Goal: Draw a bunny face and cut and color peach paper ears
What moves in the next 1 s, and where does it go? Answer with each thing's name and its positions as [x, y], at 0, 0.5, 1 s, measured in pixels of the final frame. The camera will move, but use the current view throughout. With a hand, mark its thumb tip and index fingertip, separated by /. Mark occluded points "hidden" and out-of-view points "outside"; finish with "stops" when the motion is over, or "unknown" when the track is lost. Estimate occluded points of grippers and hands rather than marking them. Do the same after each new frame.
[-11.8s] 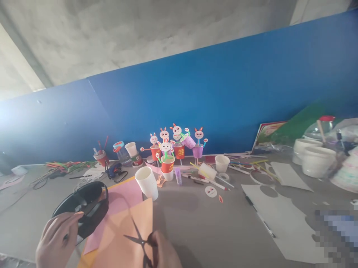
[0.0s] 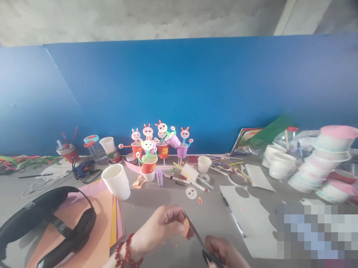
small peach paper piece: [186, 227] [185, 227] [181, 216]
left hand: [188, 229]/[189, 236] [187, 229]/[187, 234] [178, 221]/[180, 223]

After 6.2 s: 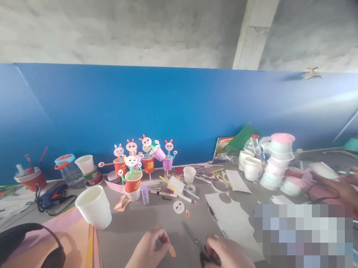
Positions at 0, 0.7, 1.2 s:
right hand: [215, 262]/[213, 260] [217, 219]/[215, 218] [226, 212]/[224, 216]

